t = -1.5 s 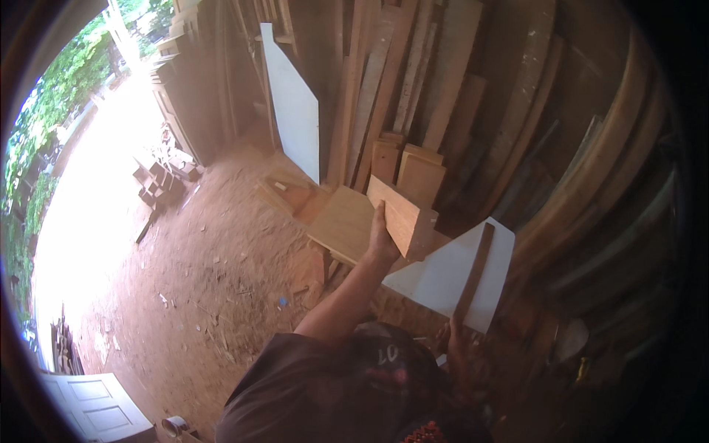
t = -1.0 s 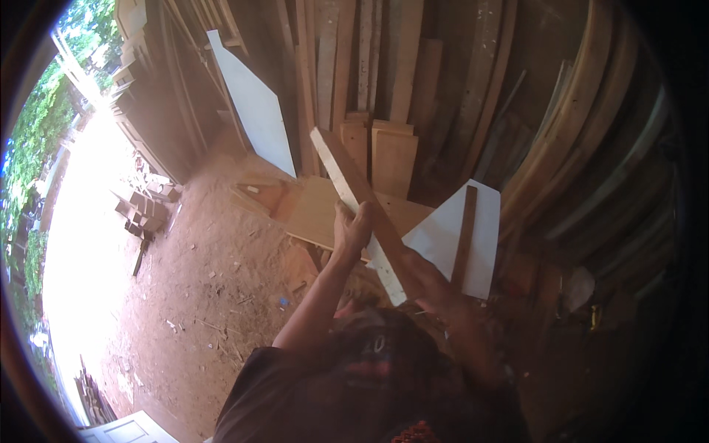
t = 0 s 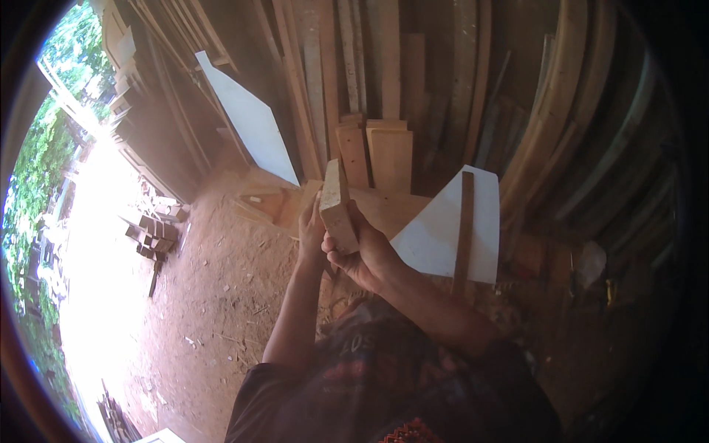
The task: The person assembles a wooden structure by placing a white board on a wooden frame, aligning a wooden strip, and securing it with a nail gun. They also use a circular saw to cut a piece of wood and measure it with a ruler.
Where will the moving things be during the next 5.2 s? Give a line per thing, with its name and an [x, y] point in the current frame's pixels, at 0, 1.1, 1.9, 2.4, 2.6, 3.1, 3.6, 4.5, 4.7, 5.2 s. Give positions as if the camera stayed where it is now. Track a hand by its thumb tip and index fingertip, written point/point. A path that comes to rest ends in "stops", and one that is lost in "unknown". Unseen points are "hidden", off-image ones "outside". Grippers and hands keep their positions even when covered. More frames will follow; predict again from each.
light wooden plank: [338, 207] [391, 201] [421, 212] [359, 198] [366, 198] [377, 203] [403, 229] [237, 303] [214, 264] [254, 249]
white board with wooden guide strip: [454, 228] [455, 231] [547, 329] [471, 237] [469, 236] [472, 245] [540, 300] [444, 244] [436, 234] [447, 241]
left hand: [318, 197]/[333, 197] [339, 240]/[343, 199] [389, 251]/[414, 222] [369, 249]/[383, 217] [342, 245]/[371, 209] [361, 248]/[384, 210] [377, 247]/[382, 211] [241, 297]/[230, 290] [216, 253]/[199, 244] [273, 259]/[269, 260]
right hand: [354, 202]/[328, 216] [455, 290]/[445, 295] [495, 384]/[477, 389] [446, 293]/[437, 298] [443, 282]/[435, 289] [447, 284]/[440, 293] [485, 347]/[474, 351] [452, 317]/[463, 310] [449, 300]/[459, 301] [400, 394]/[396, 398]

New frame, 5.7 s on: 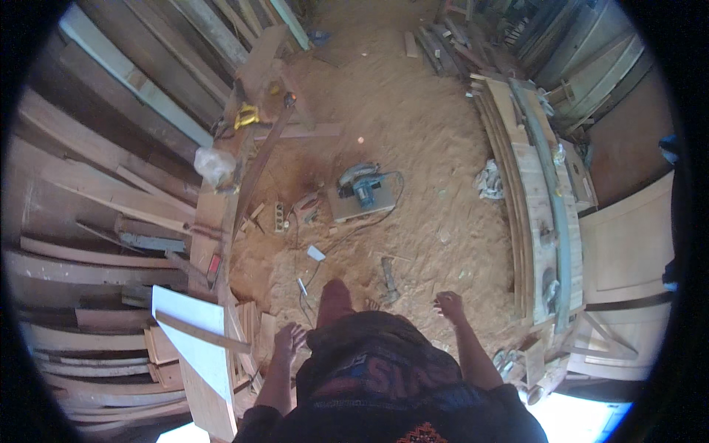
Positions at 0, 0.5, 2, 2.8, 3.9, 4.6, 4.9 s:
dark brown wooden plank: hidden hidden [330, 37] [317, 43] [368, 13] [406, 60] [436, 71]
left hand: [293, 324]/[295, 324] [342, 241]/[342, 244] [350, 100]/[347, 105] [417, 75]/[423, 78] [369, 53]/[369, 63] [394, 63]/[403, 92] [408, 90]/[428, 127]
right hand: [435, 294]/[435, 296] [464, 256]/[461, 263] [423, 62]/[426, 67] [339, 73]/[344, 65] [369, 34]/[376, 47] [392, 101]/[396, 119] [421, 121]/[424, 139]

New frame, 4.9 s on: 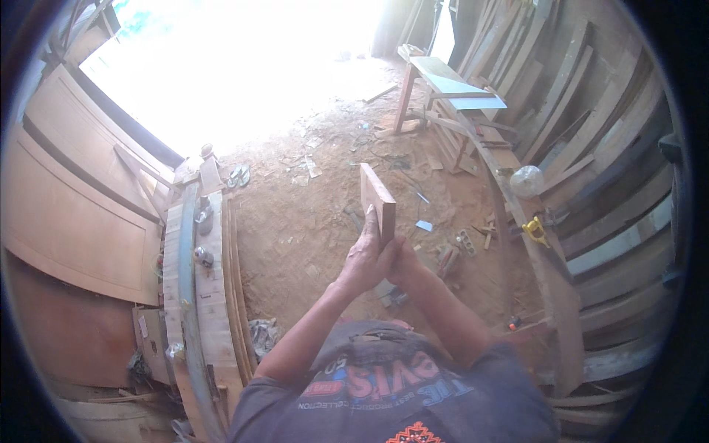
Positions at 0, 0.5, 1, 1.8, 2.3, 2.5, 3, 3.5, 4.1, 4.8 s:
white board with wooden guide strip: [463, 93] [463, 93] [463, 93] [463, 93] [463, 93] [463, 93] [463, 93] [464, 76] [458, 60] [469, 91]
dark brown wooden plank: [378, 204] [346, 173] [331, 161] [347, 137] [365, 120] [383, 116] [477, 129] [484, 157] [444, 140] [431, 101]
left hand: [399, 238]/[368, 208] [353, 182]/[340, 164] [302, 138]/[319, 146] [333, 127]/[353, 130] [358, 104]/[372, 114] [382, 93]/[379, 104] [427, 96]/[425, 104] [436, 90]/[428, 95] [424, 72]/[417, 75] [440, 105]/[432, 112]
right hand: [374, 239]/[366, 232] [334, 201]/[339, 193] [324, 161]/[332, 169] [331, 112]/[339, 101] [369, 97]/[379, 94] [398, 92]/[402, 95] [459, 129]/[469, 139] [469, 153]/[478, 169] [461, 115]/[466, 131] [444, 120]/[444, 127]

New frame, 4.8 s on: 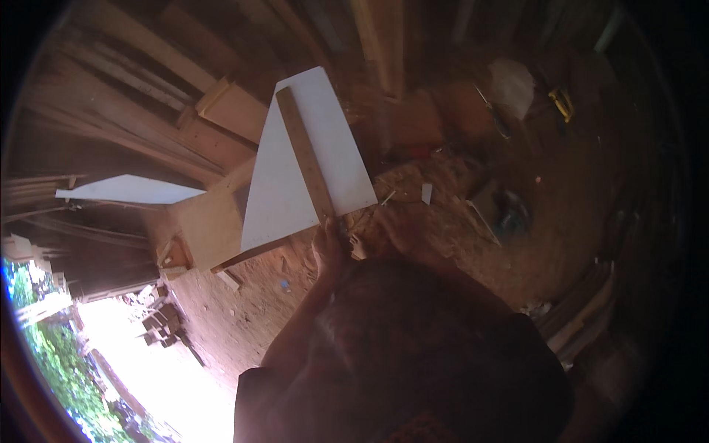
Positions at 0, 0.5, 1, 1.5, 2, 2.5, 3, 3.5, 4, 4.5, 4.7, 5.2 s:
white board with wooden guide strip: [304, 164] [304, 162] [310, 182] [303, 170] [304, 167] [303, 166] [275, 168] [250, 180] [245, 184] [290, 169] [301, 164] [310, 162]
circular saw: [508, 214] [508, 214] [508, 214] [508, 214] [508, 214] [508, 214] [508, 214] [508, 214] [506, 208] [492, 259] [460, 286] [263, 326]
left hand: [331, 221]/[343, 233] [257, 187]/[241, 183] [274, 189]/[263, 181] [269, 186]/[258, 171] [267, 181]/[254, 168] [263, 179]/[249, 171] [244, 183]/[234, 177] [234, 198]/[224, 187] [231, 200]/[219, 192] [252, 187]/[236, 179] [264, 178]/[247, 173] [275, 171]/[255, 163]
right hand: [378, 216]/[378, 210] [332, 216]/[331, 222] [337, 234]/[337, 245] [329, 220]/[328, 226] [327, 218]/[327, 228] [322, 223]/[325, 225] [395, 254]/[395, 250] [503, 222]/[506, 221] [508, 218]/[512, 216] [497, 265]/[502, 259] [471, 292]/[480, 282] [389, 295]/[401, 277]

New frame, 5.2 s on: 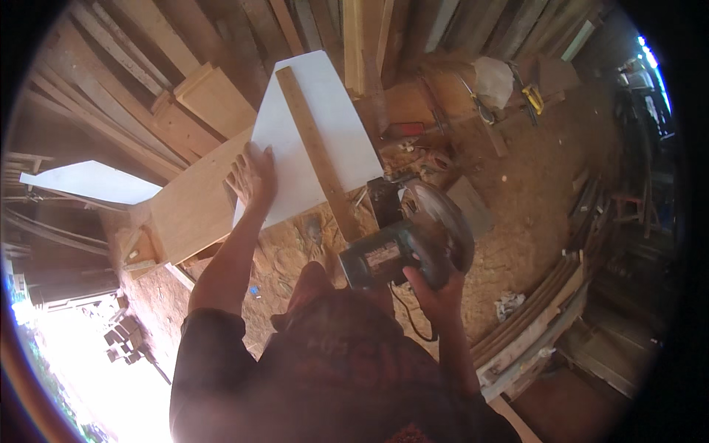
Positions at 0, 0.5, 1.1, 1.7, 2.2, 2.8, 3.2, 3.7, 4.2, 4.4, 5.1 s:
white board with wooden guide strip: [308, 144] [306, 144] [303, 142] [288, 133] [280, 130] [280, 130] [279, 127] [273, 128] [268, 127] [266, 127] [264, 122]
circular saw: [410, 238] [334, 174] [384, 172] [382, 210] [370, 207] [366, 199] [362, 193] [356, 188] [351, 179] [348, 176] [342, 163]
left hand: [269, 152]/[246, 143] [271, 153]/[248, 144] [267, 156]/[246, 145] [259, 158]/[236, 148] [259, 159]/[234, 151] [259, 160]/[234, 152] [258, 160]/[233, 153] [254, 162]/[230, 155] [251, 166]/[228, 156] [249, 167]/[228, 156] [264, 185]/[250, 170]
right hand: [409, 270]/[418, 251] [364, 254]/[371, 236] [354, 247]/[366, 227] [340, 250]/[346, 228] [336, 252]/[345, 221] [332, 239]/[340, 216] [328, 233]/[336, 210] [324, 225]/[333, 202] [321, 213]/[329, 188] [319, 208]/[327, 186] [314, 191]/[320, 171]

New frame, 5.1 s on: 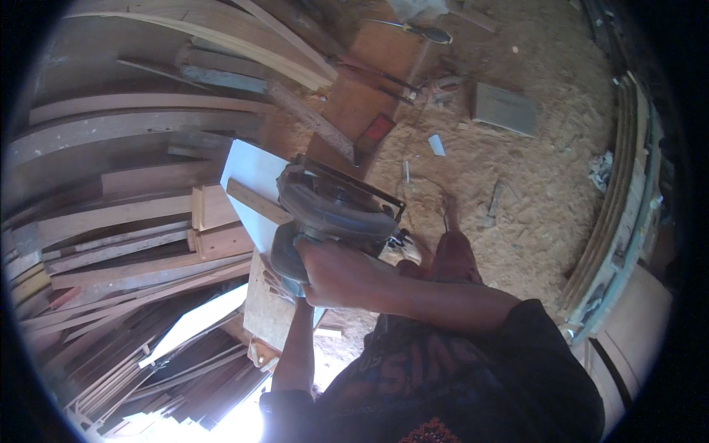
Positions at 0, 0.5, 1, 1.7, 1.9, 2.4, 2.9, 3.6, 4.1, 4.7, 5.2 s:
white board with wooden guide strip: [263, 210] [256, 210] [247, 206] [237, 188] [285, 210] [275, 240] [246, 272] [232, 278] [234, 279] [271, 242] [291, 220]
circular saw: [332, 216] [323, 211] [311, 206] [316, 217] [435, 207] [545, 173] [532, 141] [510, 107] [509, 112] stops
left hand: [303, 257]/[286, 250] [305, 257]/[290, 249] [292, 251]/[273, 250] [286, 245]/[265, 247] [276, 243]/[257, 247] [269, 269]/[247, 279] [266, 298]/[257, 297] [260, 302]/[249, 304] [264, 302]/[251, 305] [295, 281]/[278, 287] [319, 253]/[292, 259]
right hand: [313, 283]/[309, 258] [300, 275]/[297, 253] [284, 268]/[282, 247] [301, 274]/[297, 244] [424, 265]/[432, 221] [535, 173]/[538, 159] [527, 149]/[531, 136] [506, 122]/[512, 108] [503, 135]/[509, 123] [503, 133]/[505, 126] [384, 262]/[382, 253]

